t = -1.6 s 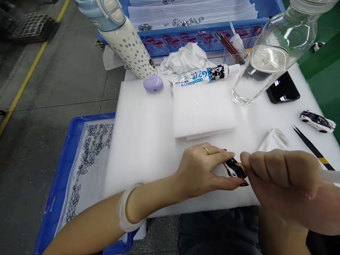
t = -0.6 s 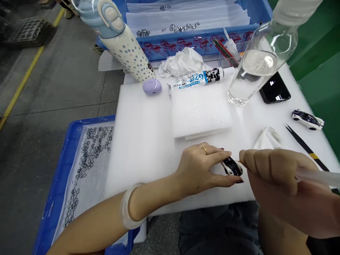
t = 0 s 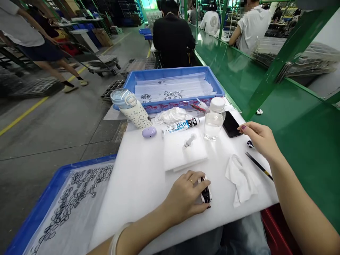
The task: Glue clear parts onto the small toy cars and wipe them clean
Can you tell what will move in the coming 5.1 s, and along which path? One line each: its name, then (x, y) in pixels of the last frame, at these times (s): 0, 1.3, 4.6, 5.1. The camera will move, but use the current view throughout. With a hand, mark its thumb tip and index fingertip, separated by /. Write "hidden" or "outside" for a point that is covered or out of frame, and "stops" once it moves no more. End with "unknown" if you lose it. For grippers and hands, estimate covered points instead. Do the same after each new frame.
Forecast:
white wiping cloth: (241, 179) (241, 179) hidden (262, 124)
black tweezers with yellow band: (259, 166) (244, 124) hidden (244, 129)
clear bottle with white cap: (214, 120) (214, 120) hidden (267, 100)
left hand: (206, 206)/(209, 185) (204, 210)/(211, 183) (110, 186)/(108, 184) (122, 181)/(119, 178)
right hand: (242, 129)/(236, 133) (247, 127)/(248, 129) unknown

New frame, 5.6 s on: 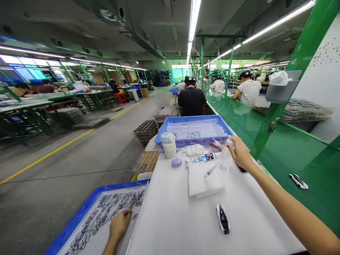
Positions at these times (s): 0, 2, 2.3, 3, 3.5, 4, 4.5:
white and black toy car: (299, 181) (276, 194) (275, 192) (274, 189) stops
white wiping cloth: (230, 142) hidden hidden (248, 215) (234, 224) (242, 240) (245, 230)
small clear black-rimmed part: hidden hidden (234, 237) (225, 229) (227, 231) (229, 226) (226, 231)
right hand: (227, 145)/(229, 139) (277, 197)/(282, 201) (263, 189)/(264, 194) (248, 210)/(250, 216) (236, 229)/(231, 226) (231, 225)/(232, 238) (240, 225)/(237, 226)

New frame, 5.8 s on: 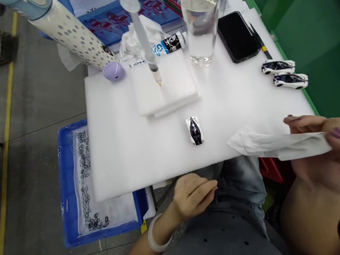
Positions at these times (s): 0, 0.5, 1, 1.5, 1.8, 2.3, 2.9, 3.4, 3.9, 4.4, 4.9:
white wiping cloth: (279, 144) (325, 204) (283, 178) (252, 155) (252, 153) (253, 151) (247, 147) (179, 152) (215, 127) (210, 131) (209, 130)
small clear black-rimmed part: hidden hidden (177, 158) (176, 157) (179, 151) (180, 148) (177, 155) (171, 155) (188, 138) (193, 131) (195, 131)
left hand: (211, 185)/(219, 182) (235, 183)/(230, 191) (172, 160)/(174, 162) (176, 159)/(171, 168) (178, 153)/(176, 151) (180, 149)/(180, 146) (178, 150)/(181, 148) (171, 153)/(178, 148) (187, 141)/(188, 136) (195, 137)/(189, 124) (191, 136)/(189, 122)
right hand: (327, 122)/(328, 150) outside (296, 148)/(289, 163) (251, 128)/(254, 142) (251, 127)/(255, 139) (258, 126)/(259, 140) (240, 129)/(252, 137) (186, 156)/(171, 155) (213, 129)/(208, 128) (205, 130)/(203, 130) (201, 131)/(205, 130)

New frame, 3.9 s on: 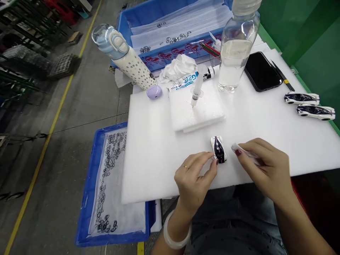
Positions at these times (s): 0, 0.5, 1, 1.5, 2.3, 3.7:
white and black toy car: (218, 149) (219, 148) (218, 149) (220, 156) (219, 156) outside
white wiping cloth: (242, 151) (234, 152) (233, 151) (239, 153) (245, 121) (245, 121)
small clear black-rimmed part: (215, 157) (218, 150) (219, 151) (221, 156) (221, 156) hidden
left hand: (213, 160)/(215, 156) (219, 156)/(215, 144) (215, 154)/(215, 142) (227, 163)/(216, 142) (218, 159)/(216, 142) (214, 160)/(215, 146)
right hand: (239, 152)/(235, 151) (228, 151)/(227, 150) (224, 151)/(228, 150) (232, 154)/(231, 152) (233, 154)/(228, 152) (289, 116)/(333, 93)

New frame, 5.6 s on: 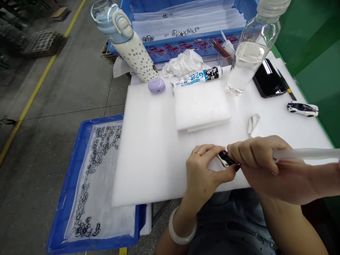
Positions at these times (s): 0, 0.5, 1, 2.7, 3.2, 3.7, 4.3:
white and black toy car: (227, 159) (229, 160) (230, 166) (223, 157) stops
white wiping cloth: (254, 125) (254, 125) hidden outside outside outside hidden
clear bottle with white cap: (252, 50) (252, 50) (252, 50) (252, 50) (269, 40) (291, 44) (272, 54)
small clear black-rimmed part: hidden hidden hidden hidden (140, 151) (166, 154) (195, 166)
left hand: (233, 164)/(227, 152) (233, 164)/(227, 152) (234, 175)/(229, 155) (101, 146)/(100, 148) (127, 156)/(138, 149) (160, 151)/(168, 154) (194, 167)/(191, 156)

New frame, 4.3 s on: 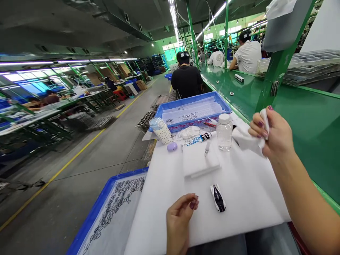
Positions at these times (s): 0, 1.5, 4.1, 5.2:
white wiping cloth: (251, 135) (233, 213) hidden (240, 192)
small clear black-rimmed part: (194, 202) (214, 205) hidden (217, 195)
left hand: (193, 201)/(192, 195) (214, 206)/(215, 203) (206, 202)/(211, 207) (220, 201)/(218, 198)
right hand: (261, 106)/(264, 122) (221, 200)/(221, 210) unknown

